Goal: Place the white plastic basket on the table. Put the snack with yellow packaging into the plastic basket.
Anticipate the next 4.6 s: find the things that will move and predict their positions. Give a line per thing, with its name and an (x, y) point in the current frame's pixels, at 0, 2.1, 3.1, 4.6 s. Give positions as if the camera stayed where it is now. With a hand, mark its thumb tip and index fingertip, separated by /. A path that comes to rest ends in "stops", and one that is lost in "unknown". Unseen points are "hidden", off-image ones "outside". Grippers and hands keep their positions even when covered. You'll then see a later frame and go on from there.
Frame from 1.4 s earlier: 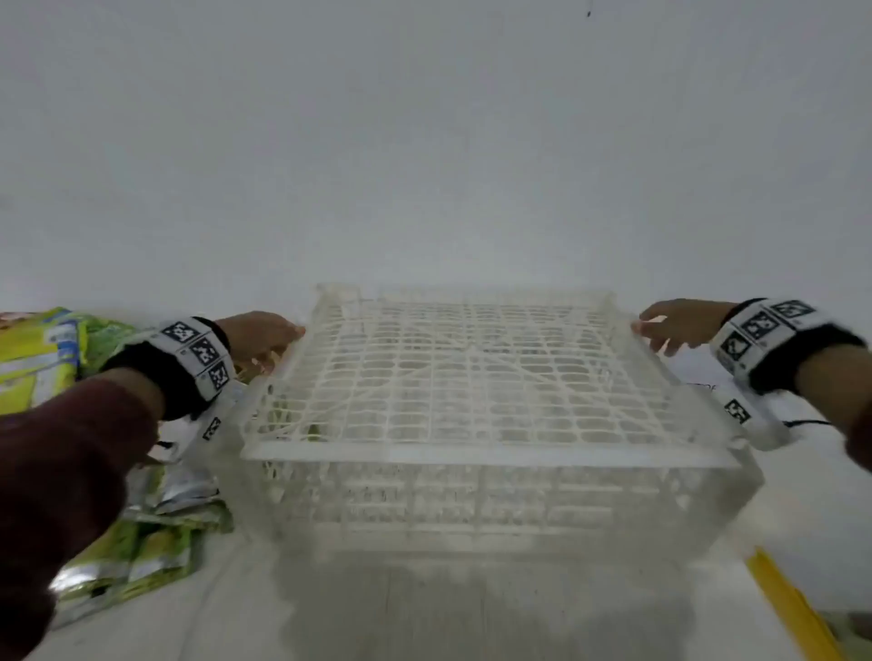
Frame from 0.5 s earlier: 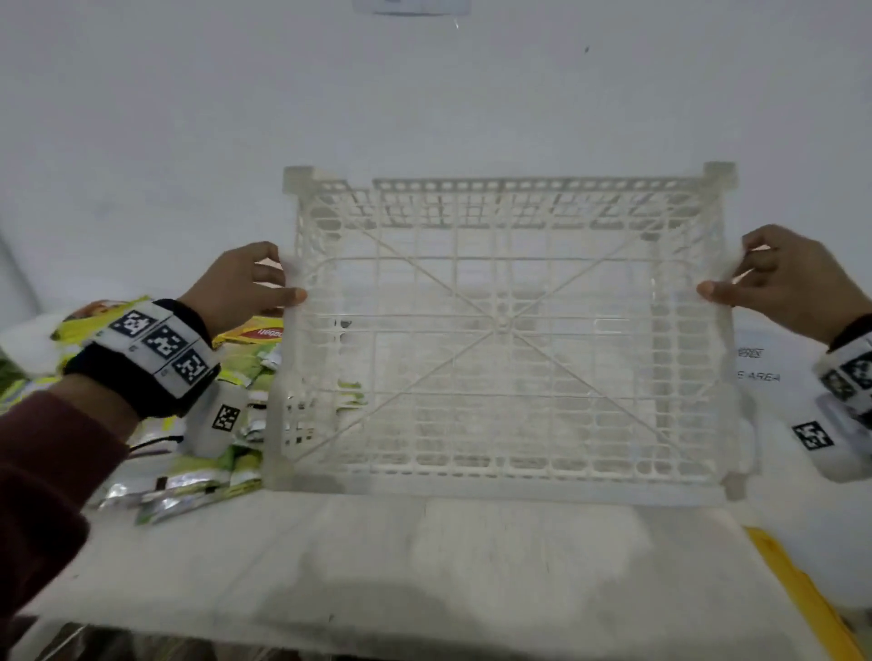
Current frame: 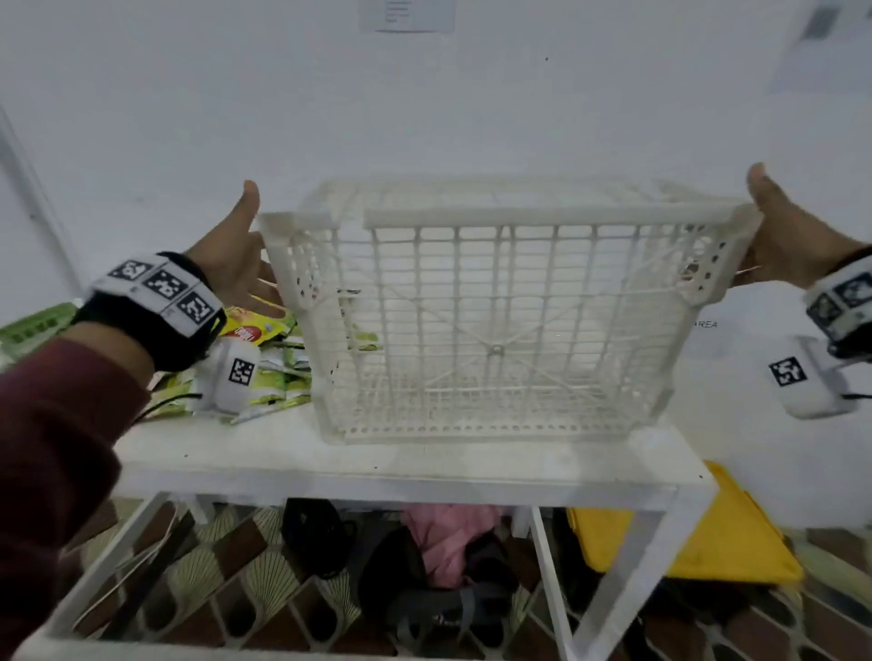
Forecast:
white plastic basket: (501, 316) (515, 373) stops
yellow Nabati wafer packet: hidden (168, 341) (138, 349) (170, 312)
yellow Nabati wafer packet: hidden (242, 330) (186, 321) (233, 316)
yellow Nabati wafer packet: hidden (171, 296) (171, 296) (158, 329)
left hand: (250, 180)/(311, 245) (153, 333)/(159, 321) (125, 337)/(133, 325) (166, 296)/(166, 286)
right hand: (764, 157)/(678, 226) (488, 262)/(487, 251) (183, 312)/(202, 310) (217, 320)/(253, 283)

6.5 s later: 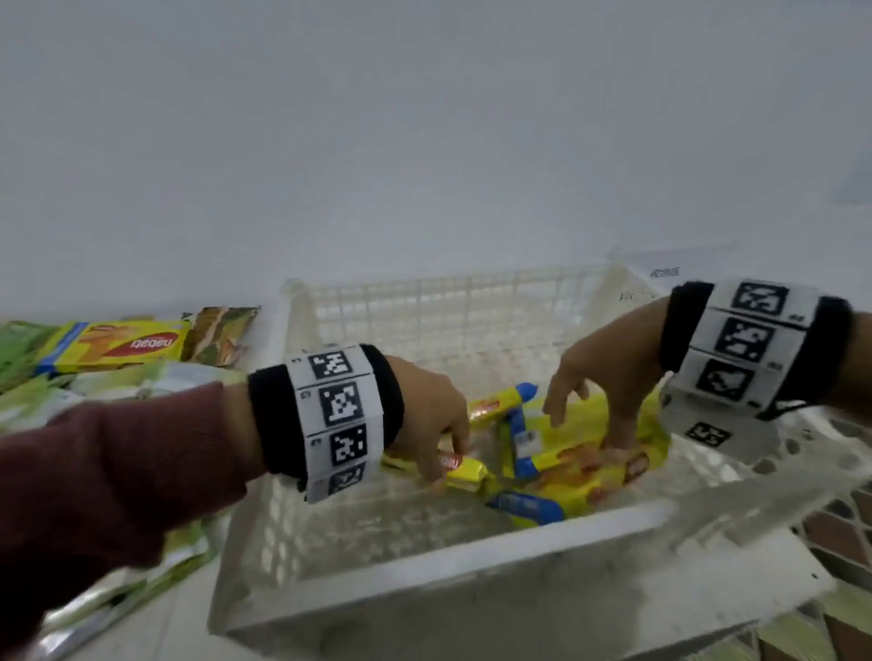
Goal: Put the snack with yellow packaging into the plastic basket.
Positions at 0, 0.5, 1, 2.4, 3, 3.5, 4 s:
yellow Nabati wafer packet: (484, 408) (553, 446) (528, 407) (430, 383) (423, 377) (429, 379) (462, 378)
yellow Nabati wafer packet: hidden (600, 445) (599, 433) (517, 387) (503, 389) (497, 368) (516, 365)
yellow Nabati wafer packet: (443, 470) (403, 511) stops
left hand: (448, 482)/(460, 451) (482, 415)/(461, 383) (447, 449)/(448, 367) (377, 425)/(402, 344) (370, 419)/(398, 350) (374, 407)/(398, 348) (451, 485)/(453, 442)

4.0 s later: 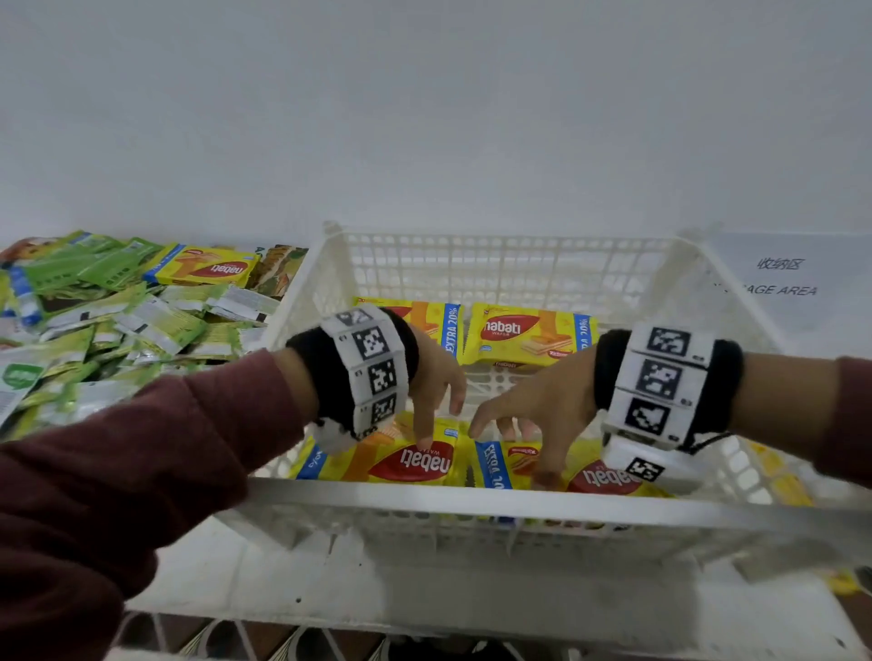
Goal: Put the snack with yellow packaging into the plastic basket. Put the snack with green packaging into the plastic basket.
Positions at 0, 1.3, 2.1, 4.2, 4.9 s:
yellow Nabati wafer packet: (386, 454) (420, 416) (405, 448) (424, 391) (370, 396)
yellow Nabati wafer packet: (565, 467) (538, 396) (537, 409) (536, 399) (494, 407)
left hand: (435, 438)/(455, 401) (389, 365)/(438, 331) (395, 403)/(417, 381) (416, 410)/(422, 328) (67, 285)/(91, 203)
right hand: (529, 479)/(470, 431) (588, 402)/(535, 317) (535, 449)/(506, 378) (538, 455)/(492, 351) (151, 341)/(138, 235)

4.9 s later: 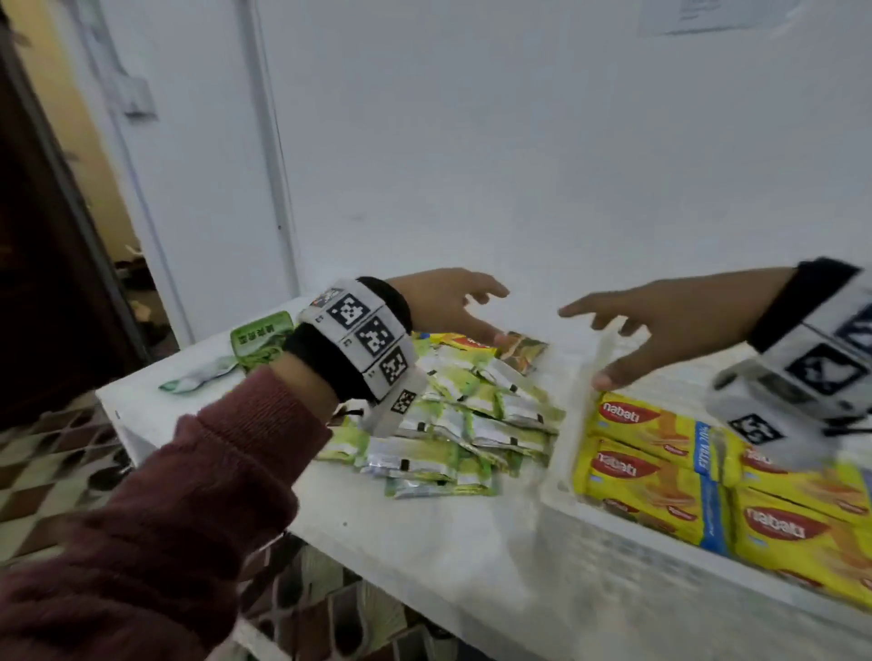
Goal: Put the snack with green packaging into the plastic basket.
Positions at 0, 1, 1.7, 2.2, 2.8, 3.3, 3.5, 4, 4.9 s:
green Pandan cake packet: hidden (432, 456) (445, 441) (439, 421) (433, 325) (587, 298) (701, 316) (805, 405) hidden
bunch of green snack packets: hidden (438, 366) (449, 371) (444, 361) (454, 274) (664, 293) (807, 356) outside outside
left hand: (505, 339)/(510, 289) (386, 469)/(453, 406) (409, 451)/(439, 420) (401, 424)/(431, 399) (398, 336)/(422, 299) (533, 318)/(567, 266) (623, 325)/(673, 279) (743, 393)/(792, 364) (693, 460)/(726, 441)
right hand: (588, 391)/(553, 317) (467, 411)/(447, 355) (473, 411)/(456, 370) (463, 385)/(452, 359) (479, 292)/(477, 278) (687, 312)/(686, 286) (805, 355)/(795, 325) (838, 451)/(808, 411) (824, 463)/(788, 421)

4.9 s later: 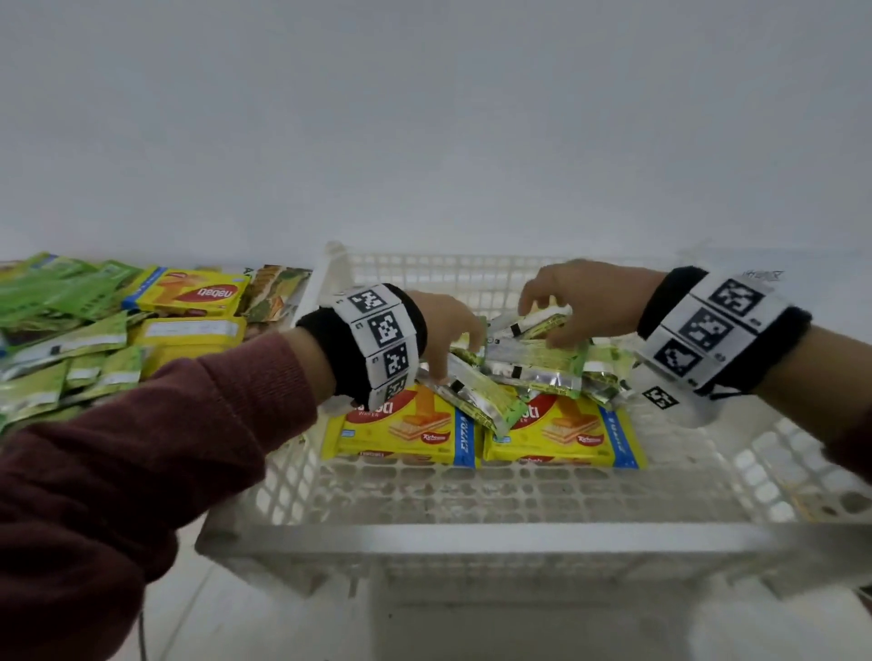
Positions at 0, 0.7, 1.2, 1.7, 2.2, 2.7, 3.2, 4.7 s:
green Pandan cake packet: (477, 393) (503, 344) (475, 342) (477, 379) (480, 464) (464, 497) (461, 497) (437, 483)
green Pandan cake packet: (529, 324) (532, 294) (570, 473) (558, 487) (552, 491) (552, 491) (552, 491) (543, 489)
left hand: (440, 375)/(472, 341) (474, 330)/(466, 335) (490, 327)/(445, 333) (447, 357)/(479, 323) (435, 426)/(459, 395) (413, 475)/(426, 451) (424, 458)/(406, 457) (419, 454)/(417, 443)
right hand: (541, 342)/(514, 307) (543, 285)/(523, 277) (534, 460)/(493, 452) (547, 464)/(496, 450) (547, 441)/(486, 437) (552, 430)/(497, 418) (550, 439)/(496, 422) (527, 473)/(481, 467)

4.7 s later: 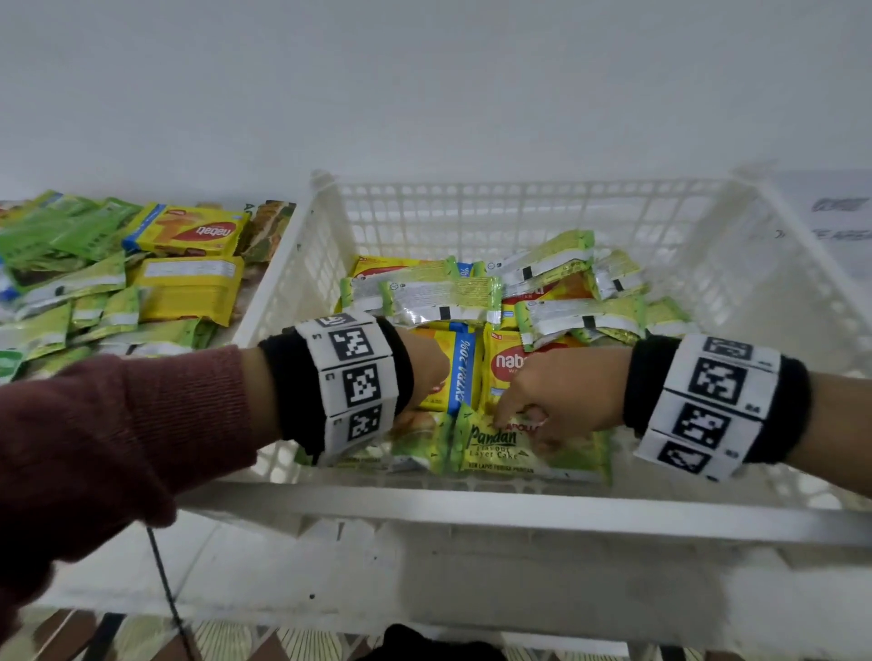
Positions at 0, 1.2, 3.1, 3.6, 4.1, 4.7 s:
green Pandan cake packet: (392, 444) (365, 458) stops
green Pandan cake packet: (531, 447) (531, 468) stops
green Pandan cake packet: (441, 300) (437, 266) hidden hidden (373, 428) (375, 422)
green Pandan cake packet: (579, 319) (570, 320) (535, 439) stops
green Pandan cake packet: (388, 284) (388, 284) (388, 284) (388, 284) (388, 284) (435, 270)
green Pandan cake packet: (654, 320) (654, 320) (654, 320) (654, 320) (644, 331) (596, 307)
left hand: (411, 402)/(410, 391) (431, 299)/(467, 234) unknown
right hand: (523, 426)/(476, 417) (600, 329)/(592, 297) (538, 427)/(479, 413) (559, 355)/(516, 333) (592, 322)/(569, 307) (615, 337)/(585, 310)

